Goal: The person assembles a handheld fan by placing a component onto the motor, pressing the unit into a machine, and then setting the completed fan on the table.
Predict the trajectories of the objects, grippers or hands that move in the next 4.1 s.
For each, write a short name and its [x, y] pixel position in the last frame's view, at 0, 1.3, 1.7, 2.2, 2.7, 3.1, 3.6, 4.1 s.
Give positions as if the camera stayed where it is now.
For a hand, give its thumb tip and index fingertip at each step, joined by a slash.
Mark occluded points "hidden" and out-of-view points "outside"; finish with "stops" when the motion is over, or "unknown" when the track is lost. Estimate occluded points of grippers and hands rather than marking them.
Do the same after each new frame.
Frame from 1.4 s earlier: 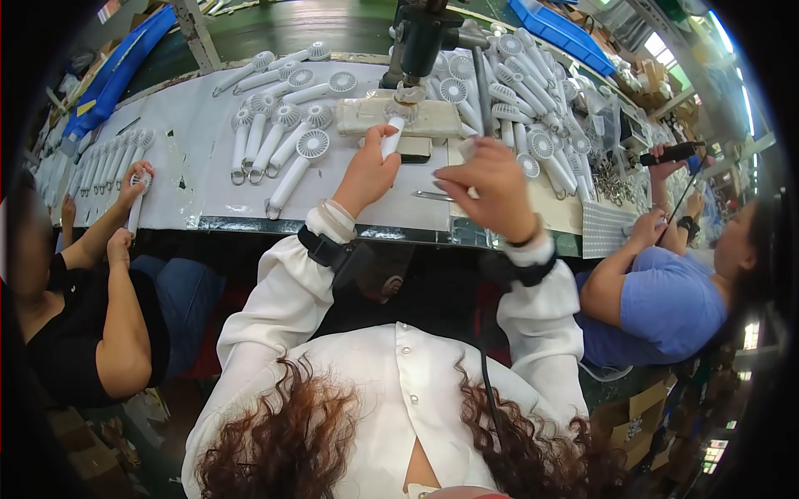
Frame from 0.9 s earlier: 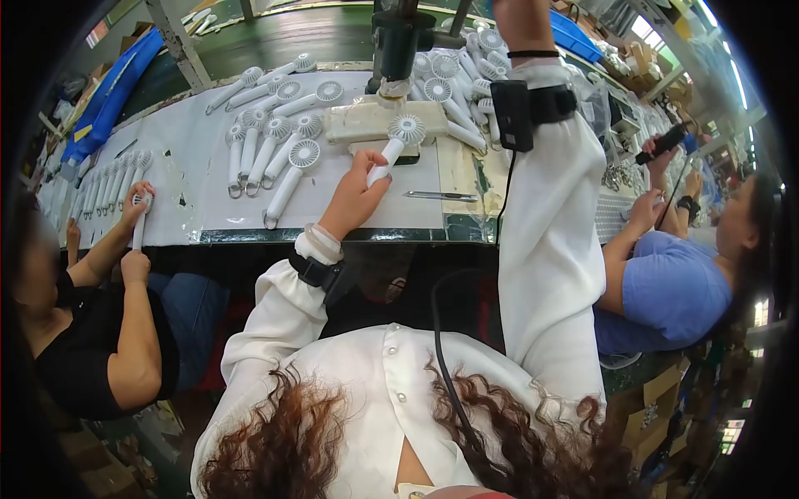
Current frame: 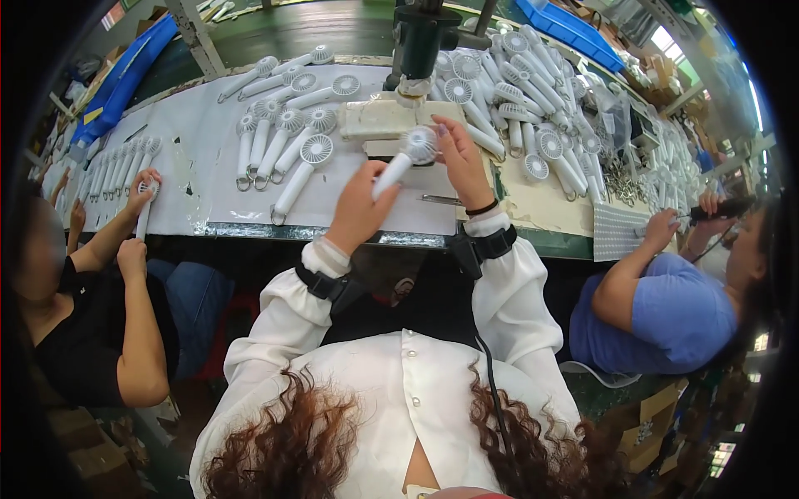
white handheld fan: [404, 160] hidden hidden [298, 146] stops
white handheld fan: [476, 133] [490, 147] [511, 136] [479, 116] [484, 125] [469, 145] [333, 114] [343, 131]
left hand: [395, 186]/[382, 169] [336, 170]/[318, 134] [353, 164]/[334, 127] [382, 160]/[365, 118] [330, 164]/[325, 127] [326, 160]/[318, 125] [328, 167]/[321, 133] [315, 157]/[308, 121]
right hand: [439, 132]/[433, 120] [499, 164]/[505, 150] [517, 155]/[504, 153] [488, 130]/[470, 130] [495, 137]/[474, 131] [485, 159]/[465, 165] [327, 135]/[324, 123] [338, 179]/[339, 154]

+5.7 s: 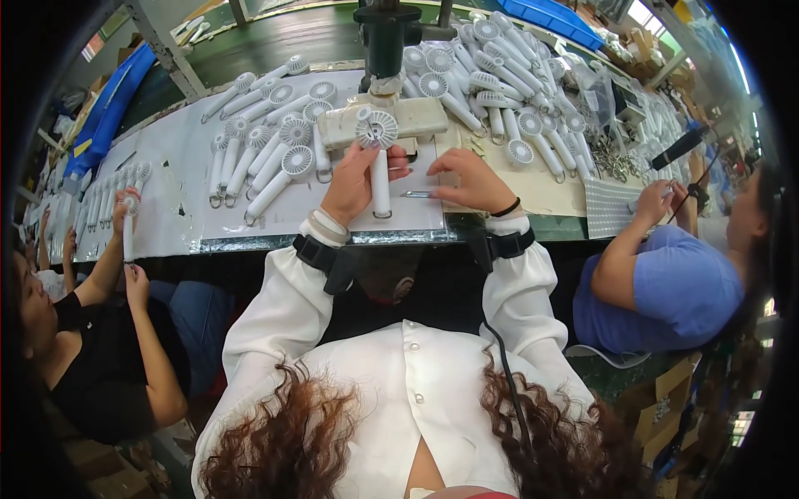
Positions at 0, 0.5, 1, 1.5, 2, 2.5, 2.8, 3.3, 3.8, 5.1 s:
white handheld fan: [378, 157] [387, 171] [392, 181] [388, 179] [384, 178] [382, 178] [380, 177] stops
left hand: [373, 145]/[387, 138] [386, 155]/[400, 150] [396, 160]/[407, 159] [396, 154]/[405, 156] [390, 153]/[401, 155] [384, 154]/[397, 147] stops
right hand: [435, 188]/[434, 176] [424, 130]/[416, 121] [412, 139]/[398, 126] [413, 141]/[405, 129] [404, 150]/[396, 139] [409, 150]/[399, 140] [410, 156]/[395, 144] stops

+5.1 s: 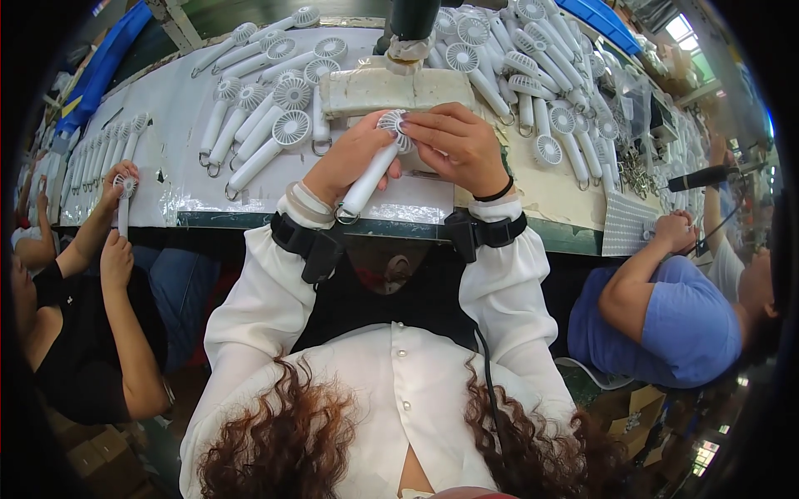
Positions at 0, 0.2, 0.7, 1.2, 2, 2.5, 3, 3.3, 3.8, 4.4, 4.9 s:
white handheld fan: [380, 157] [379, 158] [390, 159] [396, 161] [387, 160] stops
left hand: [389, 131]/[404, 120] [390, 131]/[404, 121] [403, 133]/[413, 124] [411, 137]/[420, 119] [396, 125]/[412, 125] [397, 127]/[412, 128] [397, 127]/[408, 124] [395, 129]/[403, 123] [398, 130]/[402, 114] [393, 122]/[403, 110] [389, 117]/[407, 115]

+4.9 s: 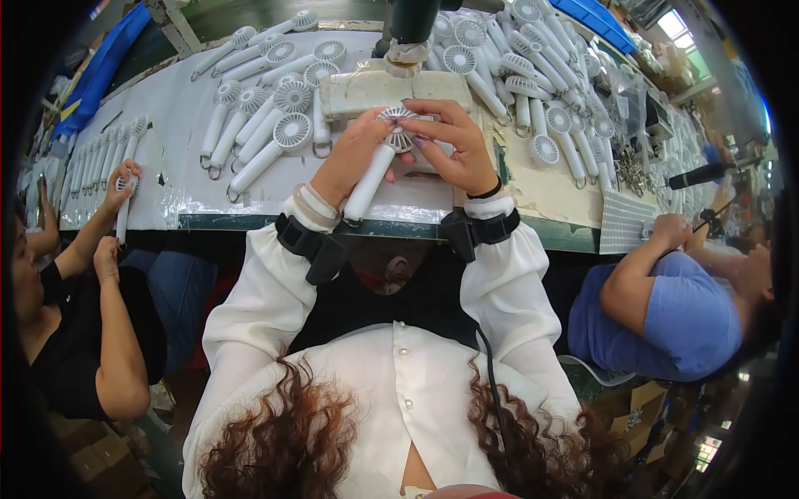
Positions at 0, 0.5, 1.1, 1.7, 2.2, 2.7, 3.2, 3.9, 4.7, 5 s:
white handheld fan: [382, 158] [381, 158] [380, 159] [382, 159] [383, 159] [386, 159] [388, 159] [391, 124] [396, 99] [382, 101]
press lever with padded handle: hidden hidden hidden hidden hidden hidden hidden hidden outside [494, 152]
right hand: [426, 141]/[404, 123] [428, 143]/[405, 120] [427, 147]/[403, 118] [426, 143]/[405, 120] [424, 140]/[407, 120] [424, 144]/[410, 119] [425, 152]/[409, 122] [422, 121]/[408, 93] unknown

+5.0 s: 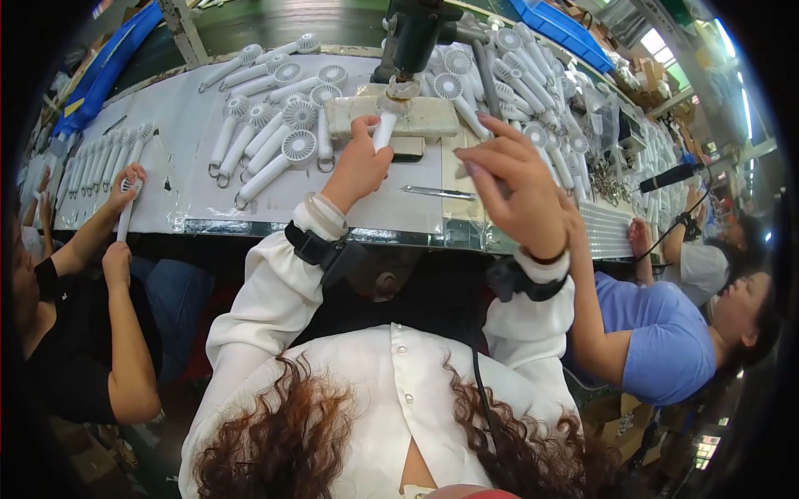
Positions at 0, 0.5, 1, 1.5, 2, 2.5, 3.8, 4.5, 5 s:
white handheld fan: [387, 122] [397, 126] [389, 136] [391, 123] [389, 123] [417, 142] [419, 155] [416, 160] [416, 161]
press lever with padded handle: [487, 168] [570, 97] [550, 120] [528, 146] [502, 155] hidden hidden hidden hidden
left hand: [389, 151]/[378, 124] [392, 153]/[380, 124] [390, 167]/[380, 135] [392, 151]/[381, 126] [391, 149]/[380, 123] [403, 183]/[399, 145] [412, 158]/[425, 151] [413, 167]/[423, 166] [414, 169]/[423, 166]
right hand: [475, 175]/[466, 157] [617, 114]/[568, 61] outside [599, 145]/[522, 99] [498, 165]/[493, 135] outside [468, 127]/[437, 109] [465, 130]/[430, 114] [467, 132]/[432, 114]

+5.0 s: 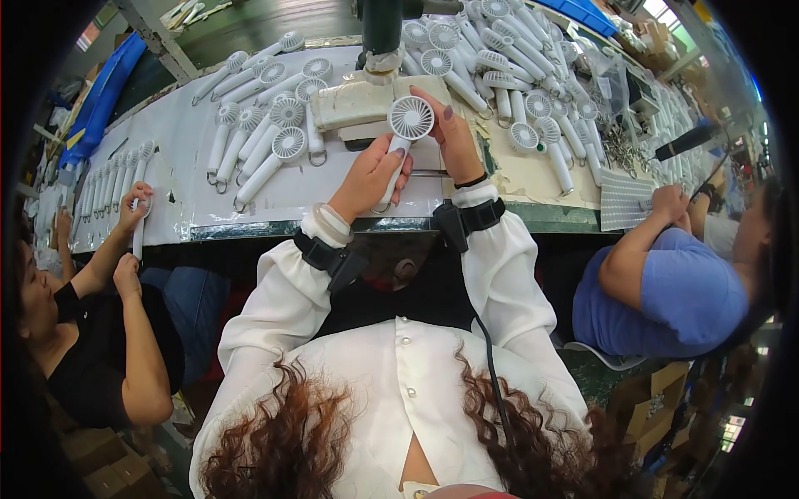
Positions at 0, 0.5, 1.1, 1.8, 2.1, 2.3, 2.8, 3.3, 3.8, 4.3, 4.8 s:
white handheld fan: [401, 143] [401, 144] [347, 137] [256, 93] [260, 94] [262, 93] [256, 105] stops
white handheld fan: [556, 153] [556, 153] [556, 153] [556, 153] [556, 153] [552, 153] [451, 126] [376, 145] [376, 155] [376, 165] [371, 170]
left hand: [402, 152]/[412, 148] [403, 152]/[414, 147] [344, 159]/[345, 131] [254, 110]/[255, 97] [257, 108]/[255, 93] [267, 101]/[258, 88] [376, 122]/[396, 108] [357, 110]/[388, 107] [364, 115]/[387, 118] [388, 141]/[390, 125] [390, 142]/[390, 131]

